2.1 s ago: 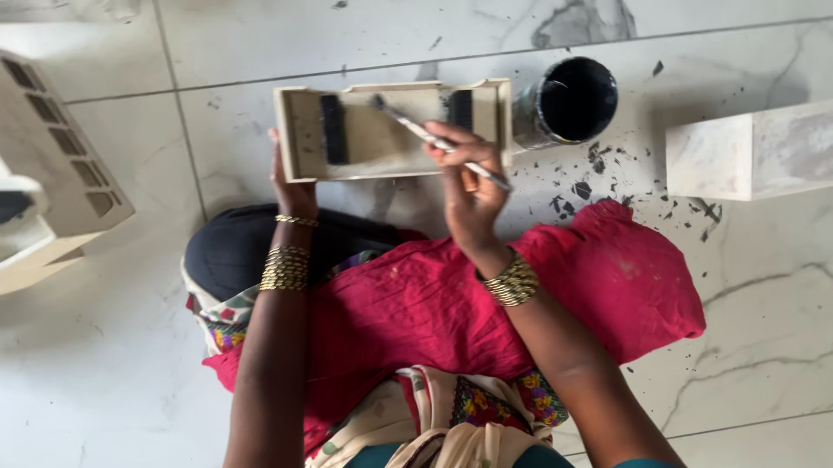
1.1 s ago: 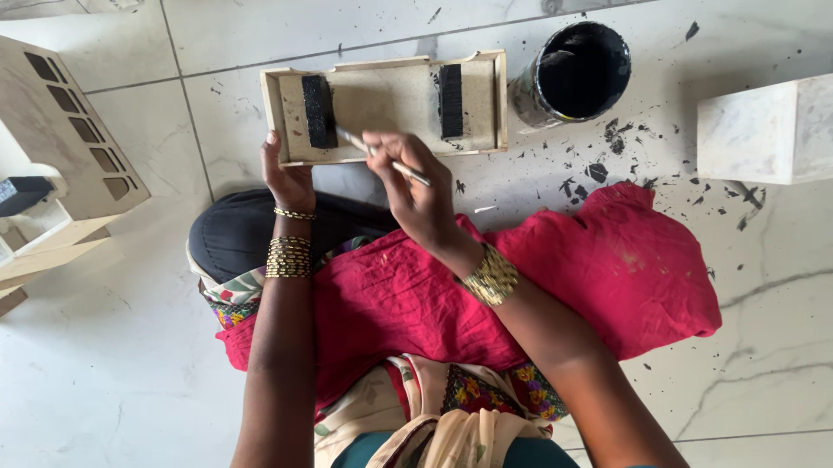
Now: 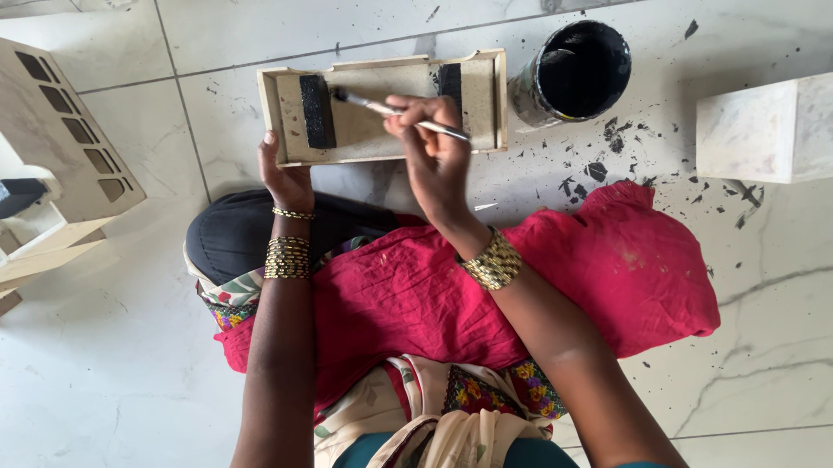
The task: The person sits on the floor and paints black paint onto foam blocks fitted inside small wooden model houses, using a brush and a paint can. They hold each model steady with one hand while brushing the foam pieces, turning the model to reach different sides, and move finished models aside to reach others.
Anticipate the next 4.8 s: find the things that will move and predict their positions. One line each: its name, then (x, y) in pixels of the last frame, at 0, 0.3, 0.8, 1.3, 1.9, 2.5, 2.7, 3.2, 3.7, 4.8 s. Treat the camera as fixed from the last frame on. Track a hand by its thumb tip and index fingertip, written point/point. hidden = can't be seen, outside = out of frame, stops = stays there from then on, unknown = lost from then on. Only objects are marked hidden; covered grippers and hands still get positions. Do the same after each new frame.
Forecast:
cream wooden model with two black blocks: (383, 108) (386, 110) (407, 105) (412, 103) (411, 95) (404, 97) (404, 95) (399, 96) (369, 98) (360, 103)
thin paintbrush: (402, 116) (399, 102) (360, 139) (359, 160) (517, 94) (514, 124) (532, 102) (519, 145) (535, 108) (530, 85)
left hand: (267, 136)/(286, 116) (270, 137)/(288, 118) (291, 130)/(307, 115) (296, 128)/(312, 112) (296, 116)/(312, 102) (293, 121)/(309, 106) (290, 121)/(308, 104) (287, 119)/(305, 99) (263, 129)/(279, 104) (255, 137)/(273, 109)
right hand: (395, 122)/(398, 123) (396, 109)/(399, 115) (365, 144)/(358, 142) (367, 159)/(360, 162) (510, 95)/(512, 103) (514, 123)/(514, 132) (527, 108)/(528, 122) (513, 143)/(519, 149) (529, 108)/(537, 107) (526, 81)/(529, 85)

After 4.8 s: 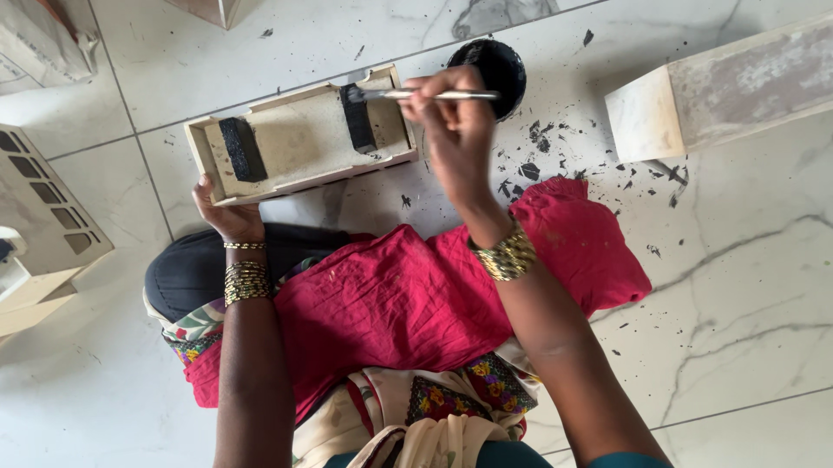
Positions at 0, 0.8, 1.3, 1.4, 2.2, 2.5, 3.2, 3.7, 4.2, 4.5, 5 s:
cream wooden model with two black blocks: (302, 137) (304, 133) (305, 134) (307, 133) (325, 128) (329, 126) (348, 114) (349, 110) (353, 108) (354, 110) (330, 118)
thin paintbrush: (423, 95) (436, 116) (430, 109) (434, 102) (409, 88) (395, 110) (378, 130) (277, 134) (258, 68) (269, 139) (310, 156)
left hand: (202, 176)/(220, 150) (203, 172)/(221, 147) (206, 174)/(222, 150) (208, 175)/(222, 151) (226, 167)/(243, 149) (232, 164)/(247, 149) (234, 135)/(279, 134) (250, 138)/(277, 131) (255, 132)/(282, 123) (253, 129)/(285, 122) (235, 135)/(248, 123)
right hand: (419, 92)/(422, 95) (424, 111)/(430, 113) (426, 104)/(431, 104) (427, 102)/(431, 103) (400, 85)/(404, 93) (394, 106)/(395, 111) (371, 132)/(375, 132) (272, 128)/(274, 130) (252, 65)/(256, 68) (263, 135)/(268, 140) (312, 158)/(321, 151)

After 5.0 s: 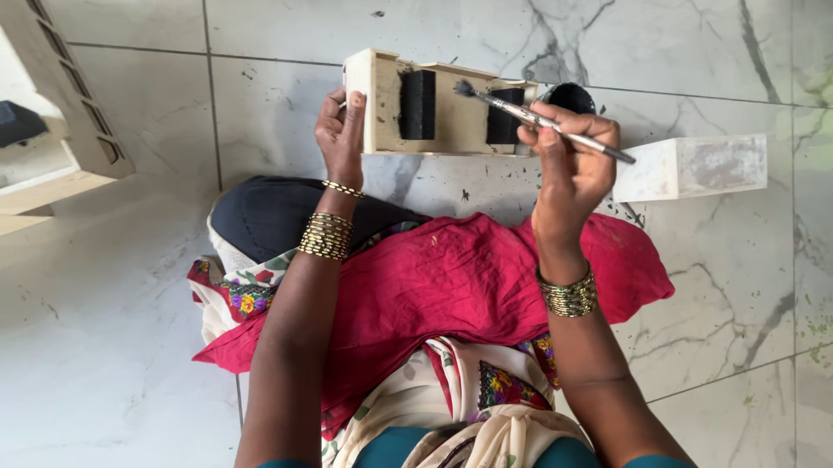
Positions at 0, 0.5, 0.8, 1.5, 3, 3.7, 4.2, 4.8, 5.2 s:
cream wooden model with two black blocks: (449, 108) (450, 111) (454, 119) (450, 121) (432, 105) stops
thin paintbrush: (545, 124) (451, 171) (437, 194) (443, 220) (454, 184) (546, 126) (544, 88) (551, 95) (533, 96)
left hand: (355, 95)/(357, 89) (375, 102)/(369, 92) (380, 108)/(372, 94) (373, 111)/(365, 95) (335, 97)/(342, 100) (330, 94)/(337, 94) stops
right hand: (548, 126)/(563, 122) (447, 180)/(451, 181) (420, 213)/(434, 209) (428, 240)/(439, 234) (460, 190)/(462, 193) (543, 123)/(547, 123) (546, 90)/(547, 88) (544, 94)/(543, 95) (529, 94)/(537, 93)

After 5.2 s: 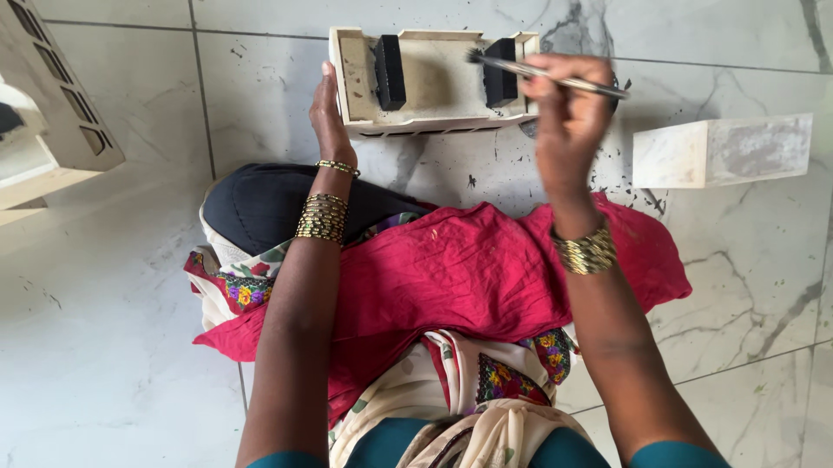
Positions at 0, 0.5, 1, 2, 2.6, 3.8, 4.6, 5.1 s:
cream wooden model with two black blocks: (436, 81) (438, 80) (423, 80) (386, 77) (379, 74) (386, 74) (394, 79) (407, 79)
thin paintbrush: (547, 75) (490, 110) (603, 72) (576, 93) (564, 94) (573, 99) (586, 90) (572, 82)
left hand: (326, 69)/(337, 67) (325, 71)/(337, 68) (341, 101)/(311, 73) (287, 79)/(293, 70) (286, 87)/(284, 73) (288, 88)/(289, 76) (295, 97)/(297, 82) (310, 94)/(315, 90)
right hand: (542, 73)/(551, 71) (482, 108)/(488, 109) (609, 72)/(619, 69) (573, 86)/(575, 87) (566, 86)/(568, 85) (568, 100)/(571, 101) (576, 89)/(580, 92) (569, 79)/(575, 79)

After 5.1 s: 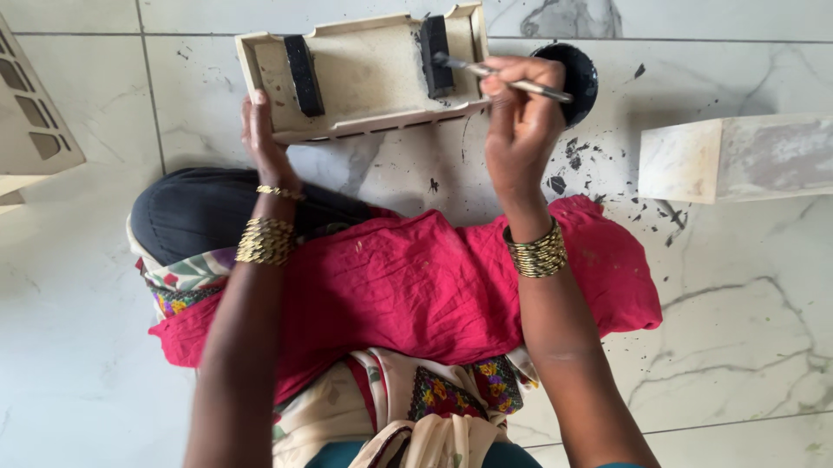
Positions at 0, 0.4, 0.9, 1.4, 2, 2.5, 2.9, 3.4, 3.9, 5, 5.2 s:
cream wooden model with two black blocks: (364, 73) (371, 79) (380, 77) (397, 66) (389, 64) (388, 64) (386, 65) (385, 66) stops
thin paintbrush: (502, 78) (505, 68) (518, 102) (467, 47) (461, 12) (457, 39) (466, 67) (459, 90) (486, 35) (515, 57) (507, 95)
left hand: (251, 94)/(267, 88) (250, 100)/(268, 76) (256, 92)/(275, 80) (300, 80)/(313, 64) (311, 76)/(318, 50) (312, 78)/(319, 50) (307, 78)/(317, 50) (307, 82)/(314, 53) (293, 73)/(310, 53) (265, 67)/(302, 61) (268, 70)/(303, 65)
right hand: (498, 74)/(507, 74) (495, 61)/(500, 60) (508, 101)/(519, 99) (474, 48)/(471, 43) (468, 10)/(457, 8) (465, 34)/(455, 33) (467, 68)/(456, 65) (473, 86)/(456, 84) (498, 39)/(485, 46) (507, 56)/(516, 54) (499, 94)/(509, 93)

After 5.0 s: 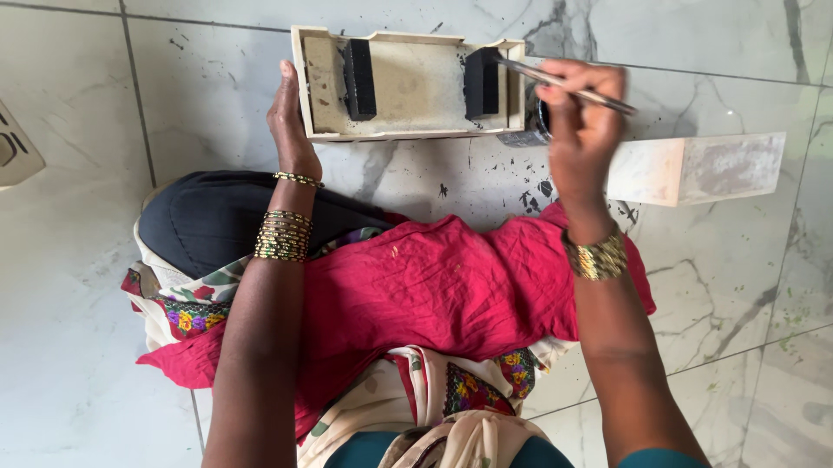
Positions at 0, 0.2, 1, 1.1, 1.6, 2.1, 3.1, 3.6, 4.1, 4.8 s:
cream wooden model with two black blocks: (410, 85) (411, 83) (417, 90) (415, 90) (419, 95) (419, 95) (383, 77) (370, 82) (373, 83) (381, 83)
thin paintbrush: (565, 86) (550, 117) (427, 103) (437, 140) (567, 100) (534, 128) (505, 74) (492, 120) (471, 134) (489, 132)
left hand: (283, 67)/(310, 61) (283, 70)/(307, 64) (292, 80)/(310, 77) (293, 79)/(309, 76) (271, 95)/(261, 74) (538, 145)/(557, 118) (509, 69)/(511, 57) (508, 120)/(511, 114) (480, 138)/(478, 128) (485, 141)/(489, 131)
right hand: (556, 84)/(567, 84) (543, 116)/(553, 116) (419, 93)/(419, 99) (437, 141)/(438, 144) (558, 82)/(554, 88) (531, 141)/(544, 131) (491, 133)/(504, 118) (482, 135)/(493, 133) (485, 131)/(497, 130) (499, 128)/(509, 124)

